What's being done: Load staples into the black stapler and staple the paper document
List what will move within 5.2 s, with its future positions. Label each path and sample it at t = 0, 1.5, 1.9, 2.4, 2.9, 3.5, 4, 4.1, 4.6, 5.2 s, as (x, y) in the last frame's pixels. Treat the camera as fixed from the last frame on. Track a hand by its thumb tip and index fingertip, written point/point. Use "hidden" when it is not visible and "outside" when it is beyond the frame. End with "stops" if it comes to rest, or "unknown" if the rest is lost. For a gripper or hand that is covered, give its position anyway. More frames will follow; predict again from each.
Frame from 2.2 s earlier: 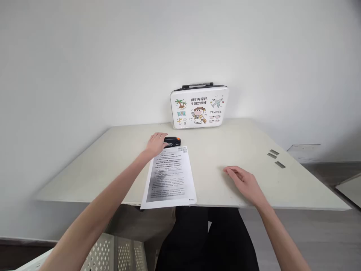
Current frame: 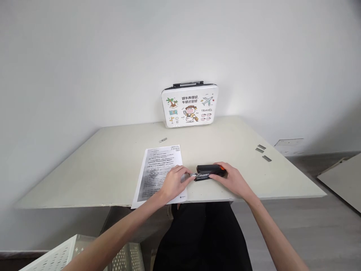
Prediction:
strip of silver staples: (164, 139) (169, 136) (183, 155) (192, 171) (192, 171) stops
left hand: (195, 177)/(193, 177) (168, 135)/(167, 136) (181, 157)/(180, 155) (190, 172)/(190, 172) (191, 172)/(191, 173) (193, 173)/(192, 174) (192, 173)/(191, 173) (192, 173)/(192, 172) (191, 173)/(191, 173) (192, 173)/(189, 173)

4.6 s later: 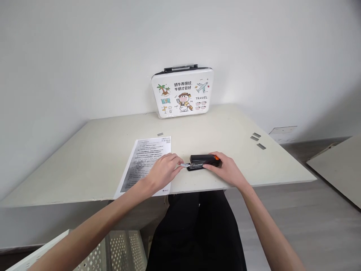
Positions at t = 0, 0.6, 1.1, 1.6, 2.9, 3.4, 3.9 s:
printed paper document: (146, 164) (146, 164) (146, 164) (146, 164) (153, 184) (157, 190) (154, 190)
left hand: (183, 166)/(183, 165) (183, 165)/(181, 166) (182, 169)/(182, 168) (193, 168)/(188, 165) (167, 148)/(162, 149) (175, 152)/(171, 152) (173, 152)/(174, 150)

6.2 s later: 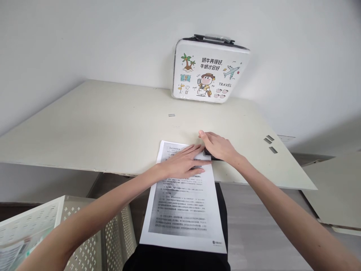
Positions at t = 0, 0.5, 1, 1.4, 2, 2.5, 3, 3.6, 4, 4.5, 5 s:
black stapler with orange button: (212, 155) (213, 155) (212, 155) (212, 156) (212, 156) (213, 156) (226, 153) (213, 152) (220, 154) (229, 151) (232, 150)
printed paper document: (183, 193) (183, 193) (183, 192) (183, 192) (183, 192) (183, 193) (186, 194) (189, 191) (187, 175) (184, 182) (217, 168)
right hand: (201, 131)/(198, 141) (203, 130)/(200, 139) (201, 132)/(199, 140) (201, 132)/(199, 140) (202, 131)/(199, 140) (202, 133)/(200, 141) (201, 137)/(199, 139) (215, 137)/(209, 144) (222, 158)/(223, 154) (232, 155)/(230, 156) (236, 155)/(233, 155)

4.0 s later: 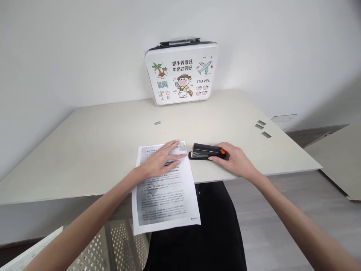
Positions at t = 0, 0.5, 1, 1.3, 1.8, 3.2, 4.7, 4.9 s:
black stapler with orange button: (208, 152) (216, 147) (219, 147) (225, 140) (230, 138) (173, 160) (172, 166) (165, 173)
printed paper document: (164, 183) (165, 188) (193, 164) (209, 139) (233, 134) (229, 137) stops
left hand: (179, 163)/(186, 156) (148, 185)/(156, 169) (182, 171)/(183, 151) (206, 146)/(201, 132) (211, 137)/(213, 125) (144, 155)/(149, 148) (134, 152)/(149, 152) (146, 156)/(155, 154)
right hand: (210, 156)/(212, 151) (218, 151)/(219, 152) (221, 150)/(221, 150) (227, 147)/(229, 145) (233, 142)/(235, 141) (189, 150)/(184, 153) (183, 167)/(178, 163) (186, 172)/(171, 173)

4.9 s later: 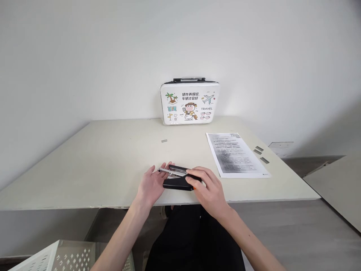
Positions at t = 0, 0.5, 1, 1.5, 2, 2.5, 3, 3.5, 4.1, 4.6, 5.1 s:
black stapler with orange button: (180, 179) (182, 180) (183, 178) (187, 172) (181, 171) (163, 148) (161, 143) stops
strip of silver staples: hidden hidden hidden (160, 178) (161, 181) (153, 175) (154, 173) (190, 163) (270, 156) stops
left hand: (158, 166)/(166, 165) (162, 167)/(168, 165) (169, 168)/(175, 165) (161, 170)/(164, 163) (173, 179)/(173, 164) (151, 168)/(152, 164) (149, 164)/(156, 161) (156, 163)/(161, 161) (165, 169)/(170, 172) (167, 170)/(170, 171) (168, 171)/(171, 173)
right hand: (197, 181)/(184, 180) (194, 184)/(183, 188) (196, 182)/(186, 184) (206, 178)/(194, 173) (187, 175)/(187, 169) (165, 151)/(168, 147) (158, 170)/(157, 165) (190, 165)/(189, 164) (271, 158)/(271, 159) (278, 160)/(276, 160) (277, 161)/(274, 162)

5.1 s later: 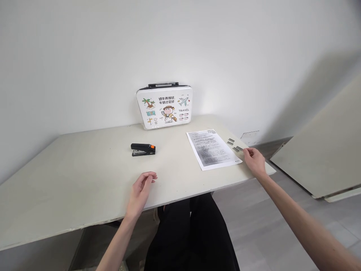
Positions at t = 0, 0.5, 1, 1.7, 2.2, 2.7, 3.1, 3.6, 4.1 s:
black stapler with orange button: (143, 149) (144, 148) (139, 146) (133, 147) stops
printed paper document: (212, 148) (212, 148) (212, 148) (202, 154) (155, 186) (143, 185) stops
left hand: (153, 175)/(156, 177) (156, 156)/(150, 147) (151, 147)/(142, 140) (143, 158)/(131, 146) (140, 171)/(139, 165) (132, 170)/(130, 164) (128, 171)/(126, 165) stops
right hand: (244, 150)/(243, 151) (243, 150)/(242, 151) (241, 150)/(241, 152) (218, 167)/(213, 162) (171, 220)/(162, 194) (200, 169)/(198, 175) (198, 171)/(198, 176) stops

